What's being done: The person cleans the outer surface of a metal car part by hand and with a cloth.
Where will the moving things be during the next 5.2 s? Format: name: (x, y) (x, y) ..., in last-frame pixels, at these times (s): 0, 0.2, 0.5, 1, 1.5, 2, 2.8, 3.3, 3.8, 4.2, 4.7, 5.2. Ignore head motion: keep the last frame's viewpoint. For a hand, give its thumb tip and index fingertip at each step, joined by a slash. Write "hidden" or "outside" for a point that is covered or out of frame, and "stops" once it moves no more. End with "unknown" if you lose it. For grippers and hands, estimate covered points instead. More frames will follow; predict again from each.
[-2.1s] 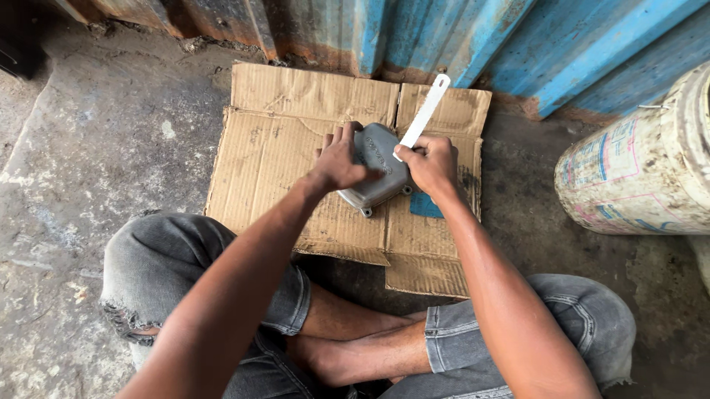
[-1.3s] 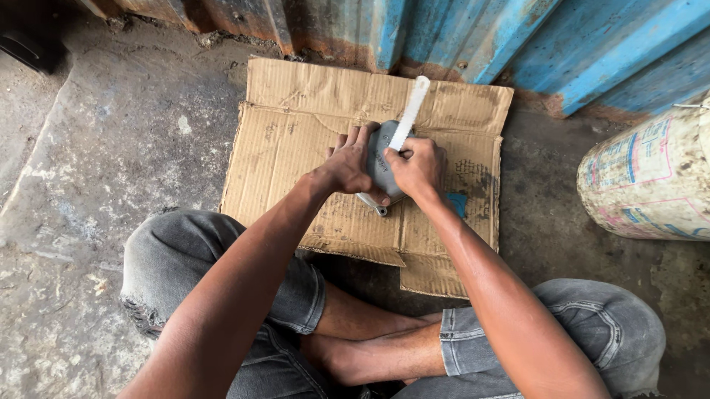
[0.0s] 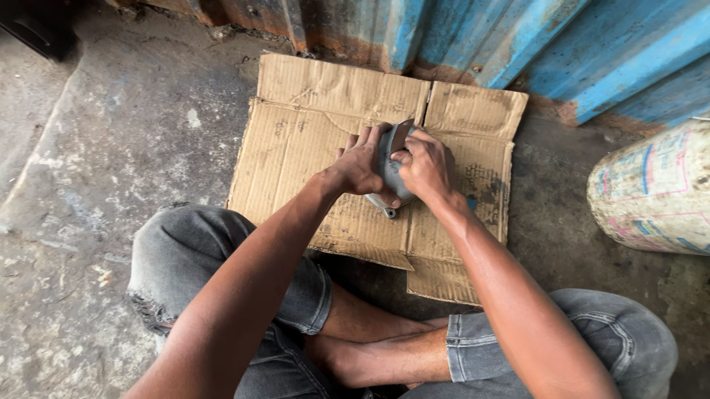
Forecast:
flat metal scraper blade: (401, 137) (399, 141) (402, 136) (401, 141) (401, 150) (399, 149) (397, 151) (394, 150) (394, 151) (396, 149) stops
right hand: (396, 153)/(395, 148) (402, 152)/(399, 148) (400, 155)/(400, 148) (399, 161)/(403, 158) (402, 162)/(401, 161) (401, 161)/(401, 155) (402, 166)/(397, 160) (398, 166)/(399, 155) (399, 167)/(398, 160) (395, 166)/(400, 155) (398, 170)/(400, 167) (399, 168)/(399, 161)

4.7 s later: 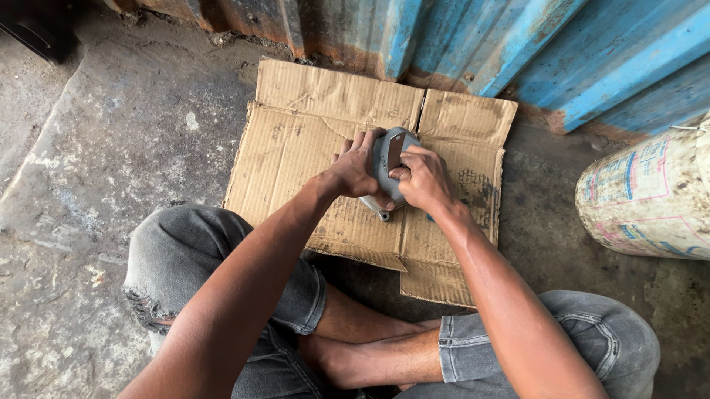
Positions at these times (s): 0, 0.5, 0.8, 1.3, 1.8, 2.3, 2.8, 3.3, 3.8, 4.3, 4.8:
grey metal engine cover: (385, 172) (386, 170) (386, 172) (386, 172) (384, 172) (386, 172) (393, 172) (402, 171) (384, 169) (378, 167) (378, 170)
flat metal scraper blade: (395, 153) (396, 151) (393, 152) (398, 152) (386, 155) (391, 157) (462, 127) (463, 152) (434, 169) stops
small blue scouring pad: (460, 211) (460, 211) (460, 211) (460, 211) (460, 211) (460, 211) (460, 211) (460, 211) (460, 232) (448, 197) (435, 173)
left hand: (388, 213)/(383, 131) (388, 212)/(382, 130) (390, 213)/(382, 130) (388, 212)/(381, 129) (387, 211)/(379, 126) (388, 210)/(383, 130) (385, 178)/(380, 131) (400, 217)/(385, 129) (378, 166)/(376, 146) (388, 133)/(387, 134) (396, 127)/(396, 133)
right hand: (395, 172)/(396, 170) (395, 171)/(396, 164) (400, 170)/(397, 163) (396, 173)/(396, 170) (393, 172)/(396, 171) (395, 173)/(397, 165) (435, 150)/(439, 147) (441, 183)/(447, 183) (443, 216)/(465, 190) (444, 190)/(444, 178) (410, 166)/(420, 169)

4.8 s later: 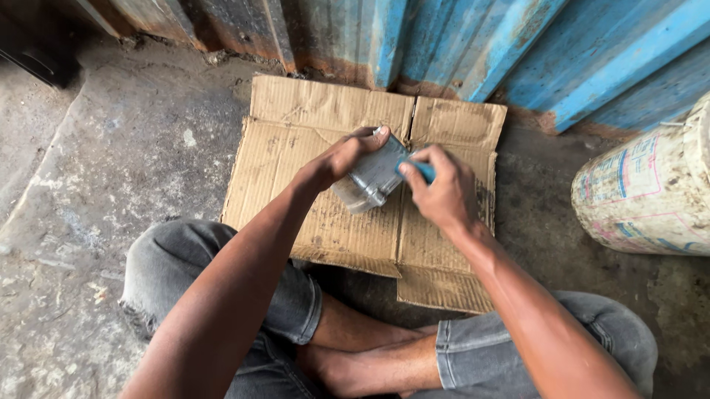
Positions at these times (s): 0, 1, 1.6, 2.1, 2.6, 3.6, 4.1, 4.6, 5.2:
grey metal engine cover: (371, 173) (381, 174) (384, 173) (389, 173) (388, 177) (382, 185) (387, 180) stops
flat metal scraper blade: (427, 170) (427, 170) (427, 170) (427, 170) (439, 163) (475, 144) (458, 132) stops
small blue scouring pad: (417, 171) (434, 179) (445, 168) (439, 220) stops
left hand: (386, 130)/(387, 136) (405, 147)/(388, 126) (404, 148)/(384, 127) (405, 150)/(387, 127) (406, 153)/(385, 125) (394, 141)/(396, 160) (398, 127)/(405, 147) (399, 126)/(405, 145) (395, 126)/(403, 139)
right hand: (401, 168)/(411, 170) (411, 176)/(418, 179) (430, 168)/(439, 166) (423, 189)/(441, 178) (423, 197)/(433, 189) (442, 147)/(443, 137) (436, 135)/(432, 130) stops

